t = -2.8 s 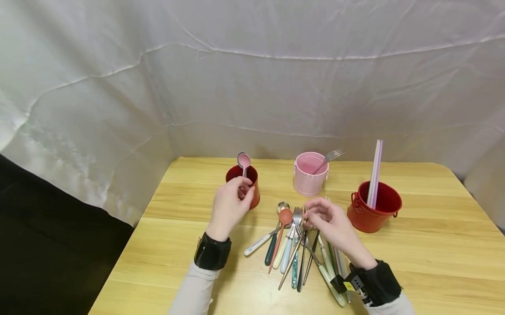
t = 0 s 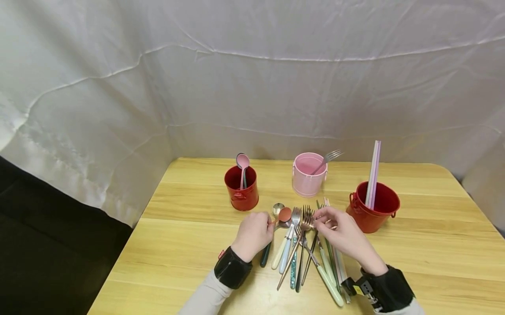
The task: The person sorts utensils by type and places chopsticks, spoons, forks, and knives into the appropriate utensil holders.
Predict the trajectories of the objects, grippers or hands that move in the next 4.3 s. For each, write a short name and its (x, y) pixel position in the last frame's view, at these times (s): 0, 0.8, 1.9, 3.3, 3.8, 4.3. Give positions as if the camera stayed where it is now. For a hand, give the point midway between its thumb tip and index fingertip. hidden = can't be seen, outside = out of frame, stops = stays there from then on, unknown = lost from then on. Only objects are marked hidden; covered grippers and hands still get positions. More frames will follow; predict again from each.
orange spoon: (277, 224) (271, 204) (251, 171) (237, 165) (252, 176) (252, 176)
left hand: (273, 226) (272, 206) (254, 175) (240, 165) (238, 170) (259, 192)
right hand: (316, 221) (316, 220) (311, 217) (303, 220) (311, 216) (322, 214)

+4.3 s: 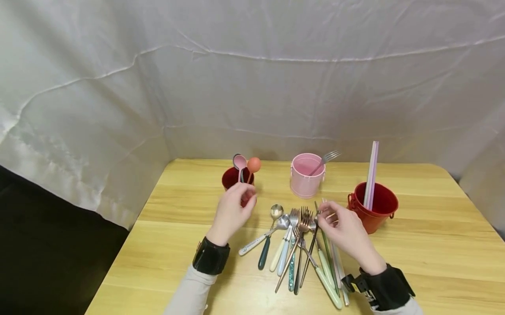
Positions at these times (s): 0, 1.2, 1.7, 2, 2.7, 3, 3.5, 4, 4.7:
pale gray-green chopstick: hidden (339, 265) (341, 263) (342, 263) (342, 262) (342, 262) (341, 257) (351, 260) (346, 234)
left hand: (257, 194) (282, 232) (284, 233) (283, 233) (282, 232) (282, 232) (282, 232) (282, 232) (283, 227)
right hand: (321, 215) (334, 245) (335, 247) (334, 248) (336, 249) (336, 249) (339, 247) (344, 248) (345, 226)

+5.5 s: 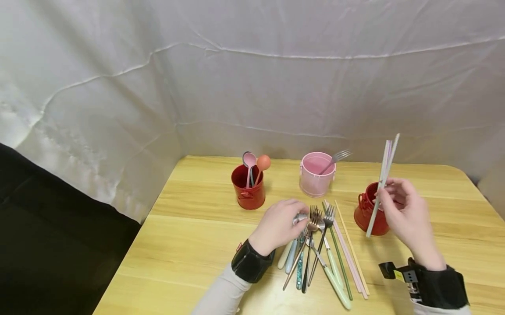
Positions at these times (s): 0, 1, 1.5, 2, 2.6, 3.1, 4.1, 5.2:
pale gray-green chopstick: (383, 186) (425, 172) (399, 182) (372, 176) stops
rose gold fork: (301, 250) (301, 250) (301, 250) (301, 250) (301, 250) (306, 243) (309, 240) (300, 226)
left hand: (310, 216) (315, 222) (314, 221) (306, 218) (304, 232) (309, 243) (306, 244) (302, 226)
right hand: (382, 188) (420, 177) (406, 181) (392, 184) (348, 203) (342, 207) stops

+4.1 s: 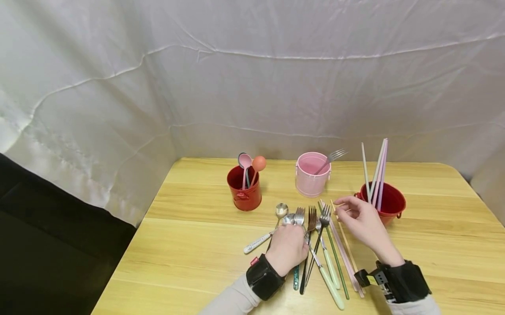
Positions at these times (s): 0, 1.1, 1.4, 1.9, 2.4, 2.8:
rose gold fork: (305, 240) (296, 226) (295, 222) (285, 208) (292, 187) (302, 169)
left hand: (303, 244) (298, 226) (297, 222) (291, 206) (295, 187) (305, 168)

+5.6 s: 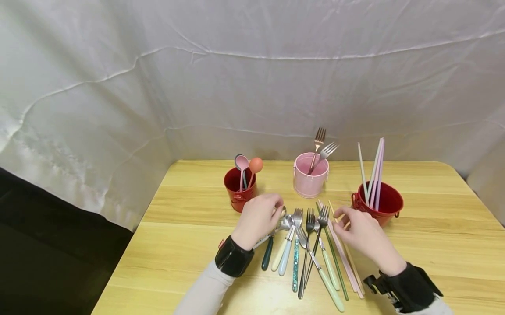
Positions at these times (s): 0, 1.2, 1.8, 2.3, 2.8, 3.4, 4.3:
pale yellow chopstick: (346, 247) (346, 246) (350, 244) (353, 241) (350, 226) hidden (432, 163)
left hand: (283, 206) (302, 231) (301, 234) (301, 228) (301, 221) (307, 213) (305, 214)
right hand: (336, 221) (348, 248) (353, 251) (356, 247) (352, 229) unknown

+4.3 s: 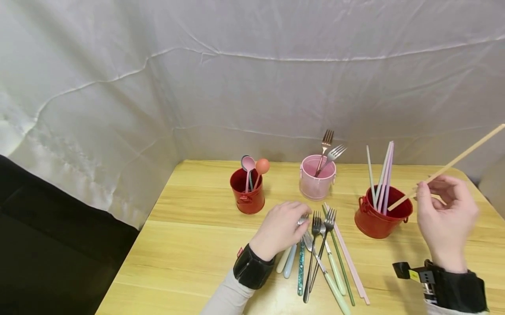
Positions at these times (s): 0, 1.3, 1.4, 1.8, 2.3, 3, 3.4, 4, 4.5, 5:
pale yellow chopstick: (445, 168) (390, 176) stops
white-handled steel spoon: hidden hidden hidden (273, 238) (278, 234) (280, 235) (280, 234) (279, 233) (278, 229) (274, 216)
left hand: (311, 217) (292, 211) (288, 212) (280, 221) (279, 233) (282, 236) (283, 236) (280, 236) (278, 231) (280, 215)
right hand: (425, 181) (377, 193) (368, 196) (337, 209) (331, 214) (326, 217) stops

